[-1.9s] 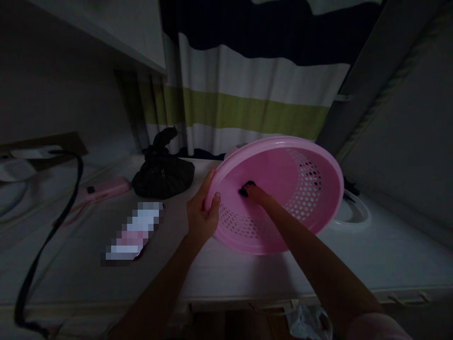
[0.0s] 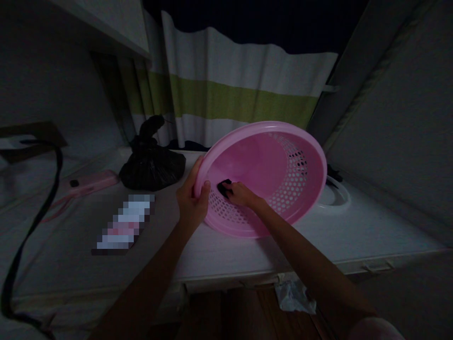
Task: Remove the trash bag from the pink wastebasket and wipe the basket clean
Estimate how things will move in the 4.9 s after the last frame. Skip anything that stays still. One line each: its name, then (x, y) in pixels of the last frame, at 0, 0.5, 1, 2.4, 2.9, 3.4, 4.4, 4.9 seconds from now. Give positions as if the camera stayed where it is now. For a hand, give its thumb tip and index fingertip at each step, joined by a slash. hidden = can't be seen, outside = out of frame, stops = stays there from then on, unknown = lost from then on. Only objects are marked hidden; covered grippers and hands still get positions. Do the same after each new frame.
pink wastebasket: (261, 178) (264, 176) (270, 173) (268, 173) (269, 173) (269, 172) (275, 177) (269, 178)
small black wiping cloth: (224, 188) (218, 174) (223, 179) (220, 179) (228, 176) (222, 181) (238, 177) (228, 173)
left hand: (211, 182)/(199, 158) (211, 182)/(199, 158) (212, 185)/(200, 160) (214, 185)/(202, 161) (214, 186)/(202, 162) (214, 185)/(202, 161) (233, 197)/(228, 171) (216, 173)/(214, 159)
right hand: (227, 193)/(221, 187) (220, 178)/(216, 172) (224, 180)/(224, 182) (221, 173)/(219, 185) (220, 178)/(220, 177) (222, 175)/(223, 187) (233, 174)/(230, 178) (227, 179)/(223, 175)

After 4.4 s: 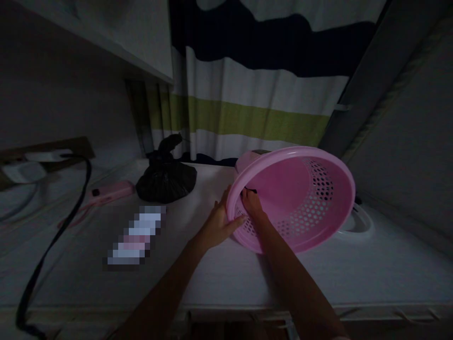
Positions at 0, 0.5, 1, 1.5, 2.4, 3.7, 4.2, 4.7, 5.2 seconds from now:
pink wastebasket: (290, 198) (284, 200) (275, 202) (274, 197) (275, 203) (270, 199) (270, 195) (268, 197) (269, 202)
small black wiping cloth: (248, 192) (238, 188) (245, 200) (240, 191) (235, 206) (242, 205) (242, 190) (238, 205) (249, 199)
left hand: (245, 217)/(240, 189) (229, 192)/(228, 177) (240, 181)/(247, 153) (232, 182)/(248, 152) (234, 183)/(253, 151) (225, 184)/(241, 153) (226, 183)/(245, 152) (223, 185)/(237, 155) (223, 188)/(238, 155)
right hand: (243, 189)/(240, 193) (237, 194)/(233, 190) (244, 207)/(240, 208) (234, 197)/(233, 193) (235, 214)/(227, 203) (243, 216)/(236, 207) (238, 198)/(235, 192) (237, 217)/(230, 207) (250, 209)/(243, 203)

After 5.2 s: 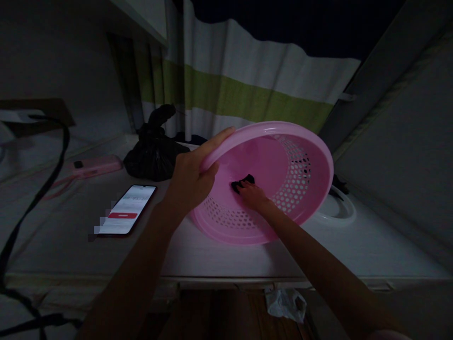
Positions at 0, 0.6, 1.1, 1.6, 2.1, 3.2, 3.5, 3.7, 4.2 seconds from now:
pink wastebasket: (263, 181) (268, 178) (278, 190) (273, 191) (275, 188) (276, 189) (269, 182) (266, 182) (262, 185)
small black wiping cloth: (242, 183) (237, 177) (233, 182) (234, 196) (234, 179) (236, 182) (233, 179) (230, 177) (221, 191)
left hand: (217, 164)/(235, 128) (227, 178)/(223, 143) (217, 198)/(208, 174) (225, 177)/(224, 146) (227, 176)/(231, 146) (227, 179)/(233, 149) (220, 178)/(224, 149) (216, 179)/(217, 152) (211, 181)/(209, 154)
right hand: (242, 193)/(236, 187) (231, 186)/(229, 179) (232, 191)/(227, 181) (241, 206)/(227, 198) (232, 187)/(226, 179) (235, 190)/(229, 187) unknown

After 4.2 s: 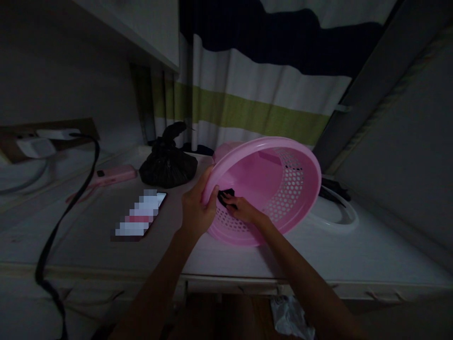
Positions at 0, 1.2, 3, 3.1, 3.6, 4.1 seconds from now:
pink wastebasket: (262, 190) (263, 187) (282, 201) (282, 201) (279, 206) (283, 206)
small black wiping cloth: (226, 197) (230, 184) hidden (239, 192) (241, 206) (252, 191)
left hand: (218, 186)/(216, 164) (219, 188)/(212, 162) (225, 192)/(240, 158) (225, 192)/(239, 158) (220, 196)/(236, 161) (221, 198)/(240, 163)
right hand: (228, 207)/(216, 198) (228, 189)/(224, 183) unknown

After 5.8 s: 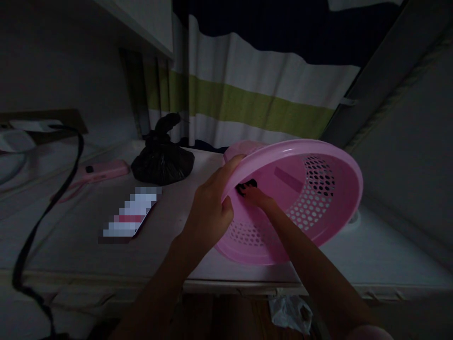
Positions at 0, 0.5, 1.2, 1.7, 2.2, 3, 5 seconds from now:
pink wastebasket: (287, 200) (284, 205) (285, 205) (281, 197) (286, 212) (291, 218) (294, 222)
small black wiping cloth: (249, 198) (242, 198) (252, 192) (239, 188) (239, 190) (239, 193) (260, 199)
left hand: (223, 195)/(246, 156) (220, 196)/(242, 155) (219, 196)/(240, 156) (215, 191)/(233, 155) (223, 193)/(251, 152) (234, 193)/(266, 152) (238, 194)/(278, 150)

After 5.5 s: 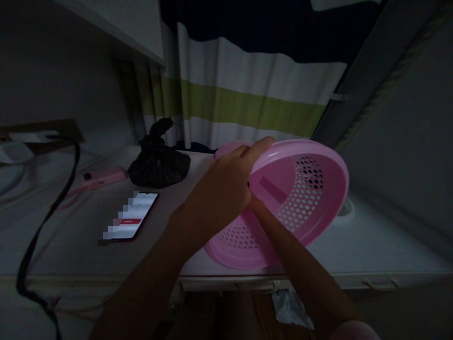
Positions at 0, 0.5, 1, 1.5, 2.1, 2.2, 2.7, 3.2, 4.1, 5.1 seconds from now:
pink wastebasket: (277, 202) (278, 206) (284, 212) (277, 205) (273, 195) (273, 194) (276, 200) (279, 195) (273, 196) (254, 190)
small black wiping cloth: (249, 198) (243, 199) (237, 200) (248, 196) (234, 190) (233, 194) (237, 204) (249, 185) (235, 195) (229, 181)
left hand: (236, 180)/(273, 142) (233, 199)/(231, 166) (226, 197)/(228, 164) (221, 189)/(229, 156) (218, 186)/(227, 158) (218, 186)/(227, 159) (221, 190)/(233, 157) (226, 190)/(236, 158) (224, 179)/(239, 146) (215, 169)/(239, 137)

